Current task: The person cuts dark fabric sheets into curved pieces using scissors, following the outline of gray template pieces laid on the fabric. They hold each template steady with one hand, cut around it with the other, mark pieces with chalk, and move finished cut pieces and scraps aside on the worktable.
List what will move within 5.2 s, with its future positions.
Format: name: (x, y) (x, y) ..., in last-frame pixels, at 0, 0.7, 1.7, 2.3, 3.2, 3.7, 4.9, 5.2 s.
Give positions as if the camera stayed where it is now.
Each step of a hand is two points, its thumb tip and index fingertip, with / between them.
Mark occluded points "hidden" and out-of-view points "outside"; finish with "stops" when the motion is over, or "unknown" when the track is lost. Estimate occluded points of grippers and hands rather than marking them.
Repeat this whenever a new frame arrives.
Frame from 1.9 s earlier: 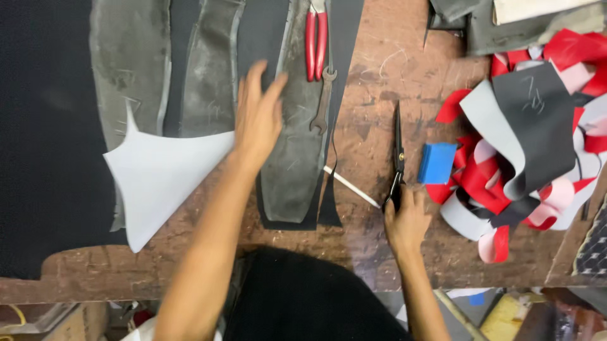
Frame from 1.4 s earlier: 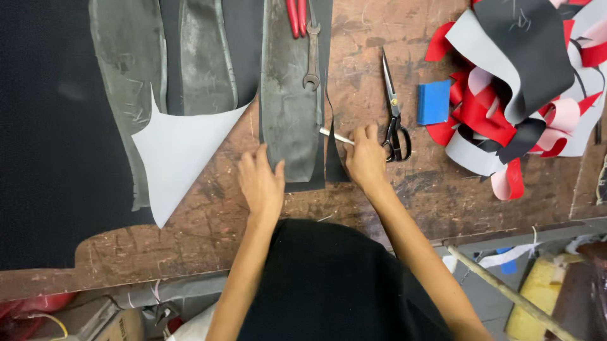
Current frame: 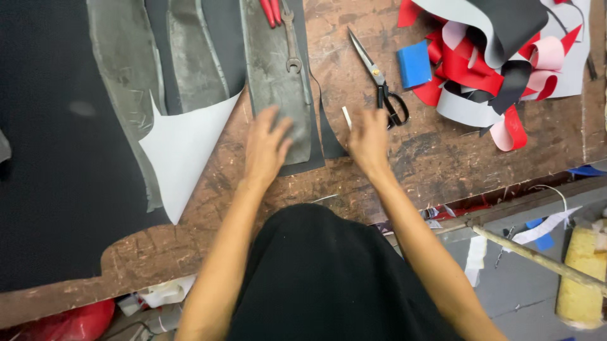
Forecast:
red-handled pliers: (271, 11) (271, 11) (275, 54) (284, 55) (297, 57) stops
metal wrench: (290, 42) (290, 42) hidden hidden hidden (306, 115) (332, 107) (332, 107)
long gray template piece: (277, 66) (275, 65) (278, 149) (269, 90) (191, 118) (180, 109) (179, 144) (179, 144)
long curved dark fabric piece: (303, 167) (293, 169) hidden hidden (271, 127) (271, 127) (284, 148) (282, 153)
white chalk pencil: (348, 119) (371, 129) stops
left hand: (288, 145)/(286, 122) (278, 135)/(261, 132) (260, 186)/(250, 183) (271, 148)/(254, 137) (203, 169)/(188, 150) (221, 156)/(208, 129) (274, 173)/(270, 136) (269, 202)/(267, 165)
right hand: (356, 127)/(359, 107) (304, 150)/(317, 126) (263, 88)/(280, 65) (252, 102)/(259, 80) (273, 128)/(276, 101) (288, 155)/(291, 133) (303, 202)/(310, 173) (331, 211)/(332, 190)

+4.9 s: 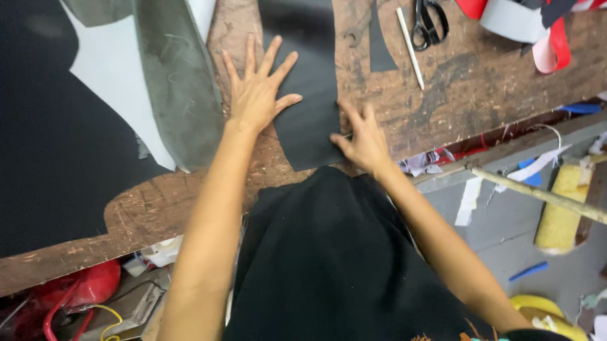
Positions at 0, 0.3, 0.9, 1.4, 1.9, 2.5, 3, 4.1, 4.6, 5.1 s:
black-handled scissors: (427, 14) (427, 14) (427, 14) (427, 14) (427, 14) (427, 14) (427, 14) outside outside (506, 118)
long curved dark fabric piece: (305, 76) (303, 82) (315, 74) (311, 54) (308, 47) (273, 114) (290, 124) (310, 86) (319, 96) (333, 102)
left hand: (302, 102)/(295, 54) (297, 138)/(292, 92) (333, 164)/(322, 121) (351, 139)/(331, 116) (370, 99)/(331, 73) (289, 160)/(265, 134) (315, 147)/(281, 125) (401, 128)/(364, 100) (426, 130)/(383, 103) (426, 130)/(387, 99)
right hand: (335, 136)/(343, 101) (365, 145)/(368, 120) (372, 116)/(372, 91) (380, 65)/(374, 43) outside outside (385, 43)/(397, 41) (425, 25)/(441, 0) (471, 13)/(468, 16) (542, 131)/(520, 130)

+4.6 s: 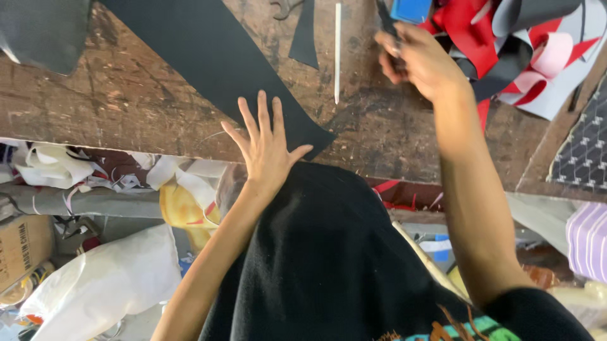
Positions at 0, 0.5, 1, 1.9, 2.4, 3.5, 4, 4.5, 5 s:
black-handled scissors: (389, 33) (393, 174) (380, 166) (369, 162) (361, 160) (347, 158) (388, 155) (399, 123) (394, 117)
long curved dark fabric piece: (218, 62) (234, 76) (231, 74) (232, 76) (231, 75) (220, 71) (214, 66) (212, 53) (228, 70)
left hand: (310, 148)/(273, 99) (311, 149)/(279, 96) (311, 150)/(280, 97) (311, 150)/(281, 96) (311, 150)/(280, 97) (311, 151)/(279, 97) (311, 150)/(311, 117) (294, 146)/(273, 91) (271, 102)/(266, 59)
right hand: (386, 49)/(387, 52) (420, 201)/(405, 193) (413, 191)/(398, 175) (399, 191)/(388, 175) (385, 192)/(376, 175) (367, 193)/(362, 178) (400, 193)/(395, 179) (397, 162)/(407, 147) (327, 146)/(335, 127)

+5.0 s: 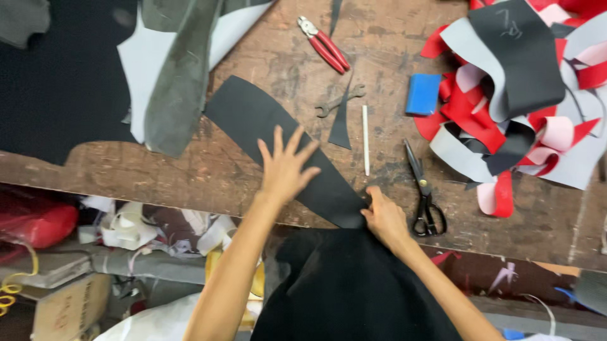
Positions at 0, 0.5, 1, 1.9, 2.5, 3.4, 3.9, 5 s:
long curved dark fabric piece: (285, 152) (280, 182) (268, 113) (284, 103) (290, 122) (290, 129) (289, 125) (289, 132)
white chalk pencil: (366, 139) (366, 139) (364, 129) (336, 160) (332, 187) (330, 194) (344, 188) (378, 192)
left hand: (316, 174)/(313, 143) (292, 191)/(284, 153) (297, 170)/(272, 145) (307, 196)/(308, 150) (303, 206)/(307, 155) (304, 206)/(307, 155) (306, 207)/(308, 156) (291, 190)/(275, 148)
right hand: (362, 210)/(368, 194) (375, 165)/(373, 151) (355, 130)/(372, 106) (325, 174)/(318, 172) (311, 185)/(307, 183) (312, 189)/(309, 186) (324, 187)/(320, 184) (365, 178)/(351, 184)

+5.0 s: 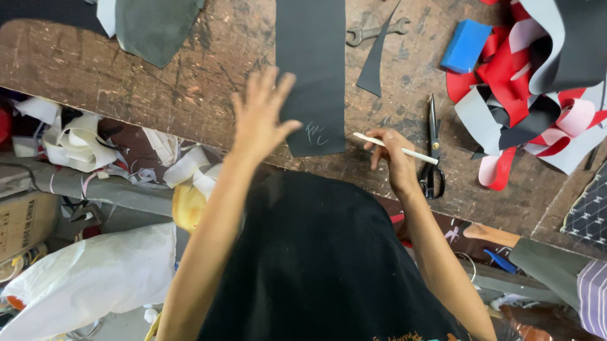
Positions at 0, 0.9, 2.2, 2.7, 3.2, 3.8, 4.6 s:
white chalk pencil: (396, 149) (346, 169) (360, 171) (346, 166) (345, 156) (348, 163) (397, 153)
left hand: (300, 132)/(292, 78) (313, 158)/(333, 109) (312, 155)/(329, 106) (312, 157)/(330, 107) (313, 156)/(329, 107) (312, 156)/(329, 108) (314, 172)/(330, 125)
right hand: (388, 132)/(368, 136) (347, 164)/(329, 142) (341, 168)/(321, 139) (344, 163)/(333, 141) (334, 150)/(329, 144) (332, 156)/(331, 152) (384, 144)/(370, 139)

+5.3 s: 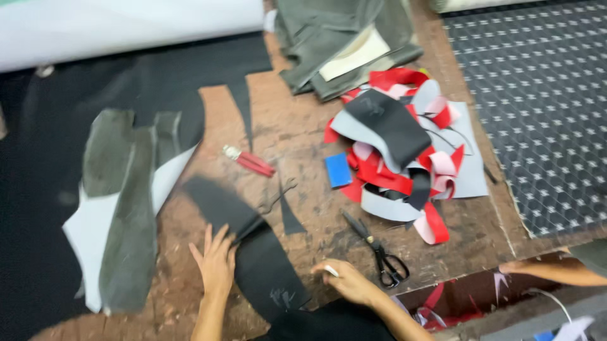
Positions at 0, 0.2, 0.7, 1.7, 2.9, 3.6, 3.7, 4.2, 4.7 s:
long curved dark fabric piece: (249, 242) (276, 256) (299, 233) (277, 208) (249, 286) outside outside outside (16, 96)
white chalk pencil: (332, 271) (322, 241) (360, 183) (330, 178) (261, 222) (130, 244) (116, 268) (85, 290) (71, 293)
wide dark fabric piece with pale backing: (381, 128) (381, 128) (381, 128) (283, 192) (250, 259) outside outside outside (28, 112)
left hand: (238, 245)/(235, 232) (263, 256)/(263, 246) (284, 239)/(276, 224) (278, 228)/(274, 221) (222, 312)/(222, 276) outside outside outside outside
right hand: (328, 278)/(312, 270) (319, 259)/(311, 237) (357, 190)/(362, 182) (299, 192)/(299, 169) (262, 233)/(253, 224) (126, 249)/(123, 245) (111, 275)/(111, 272) (79, 290)/(76, 281) (63, 293)/(63, 284)

